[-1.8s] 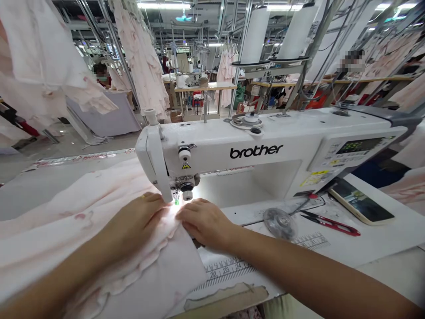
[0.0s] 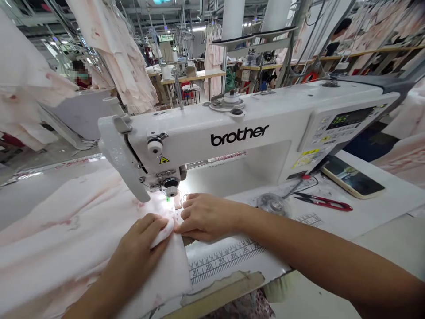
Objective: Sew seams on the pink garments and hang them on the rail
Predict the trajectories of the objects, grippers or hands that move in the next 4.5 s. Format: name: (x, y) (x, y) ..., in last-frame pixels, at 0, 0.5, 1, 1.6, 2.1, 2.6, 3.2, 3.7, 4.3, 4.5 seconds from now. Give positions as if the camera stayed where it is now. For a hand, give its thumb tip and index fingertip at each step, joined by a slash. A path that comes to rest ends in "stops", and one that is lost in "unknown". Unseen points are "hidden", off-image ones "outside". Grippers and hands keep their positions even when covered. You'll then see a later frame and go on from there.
pink fleece garment: (80, 230) (76, 234) (67, 235) (77, 225) (76, 228) (67, 229) (66, 218) (74, 230) (66, 225) (68, 226)
left hand: (166, 232)/(169, 227) (158, 237)/(174, 227) (155, 227)/(174, 217) (159, 210)/(158, 217) (158, 220)/(171, 216) (155, 218)/(173, 211) (155, 216)/(165, 215) (162, 241)/(171, 246) (159, 227)/(160, 231) (157, 228)/(162, 232)
right hand: (183, 235)/(185, 236) (181, 232)/(181, 229) (178, 223)/(177, 218) (177, 220)/(173, 214) (176, 219)/(181, 216) (173, 220)/(177, 208) (178, 250)/(171, 240) (183, 267)/(186, 255) (179, 248)/(172, 240) (178, 246)/(173, 235)

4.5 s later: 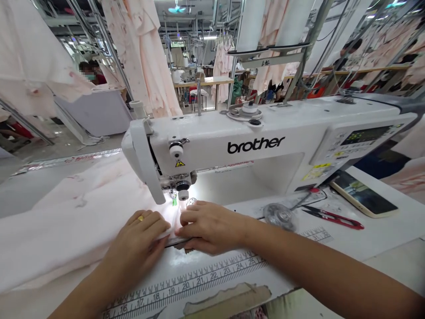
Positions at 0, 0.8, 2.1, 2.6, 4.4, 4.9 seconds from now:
pink fleece garment: (80, 222) (79, 225) (77, 221) (77, 213) hidden outside
left hand: (163, 230)/(168, 235) (168, 230)/(176, 228) (168, 224)/(178, 222) (158, 226)/(178, 219) unknown
right hand: (184, 251)/(178, 239) (184, 252)/(188, 240) (183, 227)/(179, 219) (184, 230)/(177, 224) (181, 221)/(177, 222) (131, 251)/(135, 247)

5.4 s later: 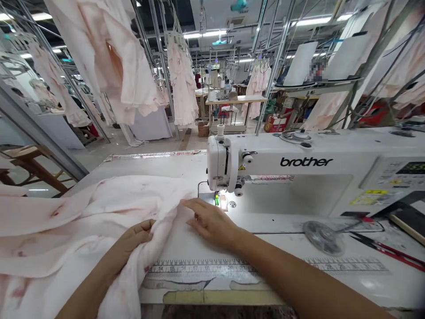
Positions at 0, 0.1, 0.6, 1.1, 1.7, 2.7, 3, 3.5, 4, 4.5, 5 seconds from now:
pink fleece garment: (86, 235) (90, 233) (92, 234) (92, 237) (96, 239) (84, 243) (89, 244) (83, 254) (92, 253) (90, 252) (96, 258)
left hand: (157, 236)/(160, 230) (157, 241)/(162, 235) (155, 246)/(160, 241) unknown
right hand: (190, 222)/(181, 202) (189, 223)/(182, 197) (183, 220)/(194, 230) (184, 219)/(195, 230) (183, 233)/(183, 233) (186, 250)/(184, 239) (195, 218)/(197, 224) (181, 256)/(172, 252) (180, 239)/(177, 243) (180, 270)/(180, 259) (185, 251)/(187, 259)

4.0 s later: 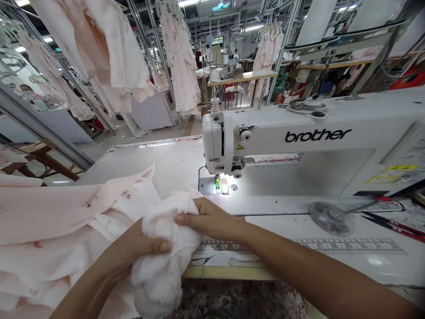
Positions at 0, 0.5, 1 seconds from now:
left hand: (174, 240)/(182, 210) (164, 240)/(164, 227) (161, 284)/(168, 291)
right hand: (173, 221)/(174, 225) (176, 249)/(176, 239) (179, 232)/(182, 239)

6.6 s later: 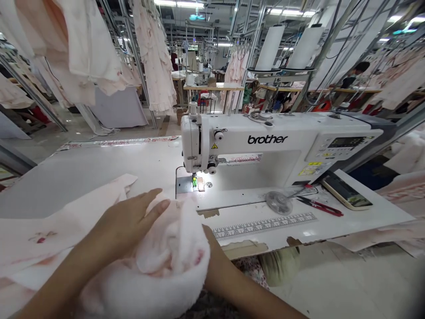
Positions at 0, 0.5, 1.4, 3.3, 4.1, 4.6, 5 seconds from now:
pink fleece garment: (126, 270) (101, 287) (50, 214) (136, 186) (145, 174) (144, 178) (145, 179)
left hand: (164, 206)/(166, 196) (123, 239)/(142, 231) unknown
right hand: (171, 249)/(168, 248) (149, 241)/(141, 242) (152, 161)/(124, 148) (201, 197)/(200, 200) (200, 203)/(201, 203) (201, 201)/(201, 202) (203, 208)/(206, 209)

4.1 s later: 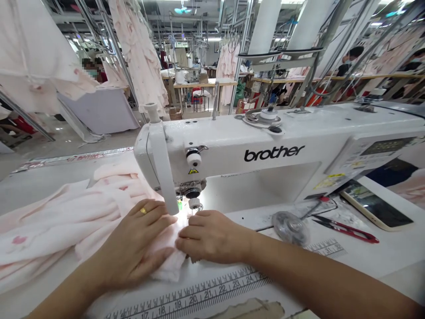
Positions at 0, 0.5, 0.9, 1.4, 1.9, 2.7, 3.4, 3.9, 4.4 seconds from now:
pink fleece garment: (93, 217) (93, 223) (98, 220) (97, 220) (95, 217) (91, 215) (70, 211) (19, 238) outside
left hand: (172, 245)/(176, 230) (172, 226)/(179, 225) (168, 244)/(187, 230) (162, 244)/(186, 223) (160, 240)/(186, 220) (163, 226)/(180, 223) (165, 221)/(179, 213) (137, 234)/(162, 216) (12, 281)/(79, 243)
right hand: (183, 245)/(184, 243) (181, 245)/(184, 243) (187, 252)/(192, 250) (185, 249)/(195, 246) (184, 245)/(195, 245) (183, 243)/(188, 241) (183, 230)/(187, 230) (183, 226)/(186, 228) outside/(101, 265)

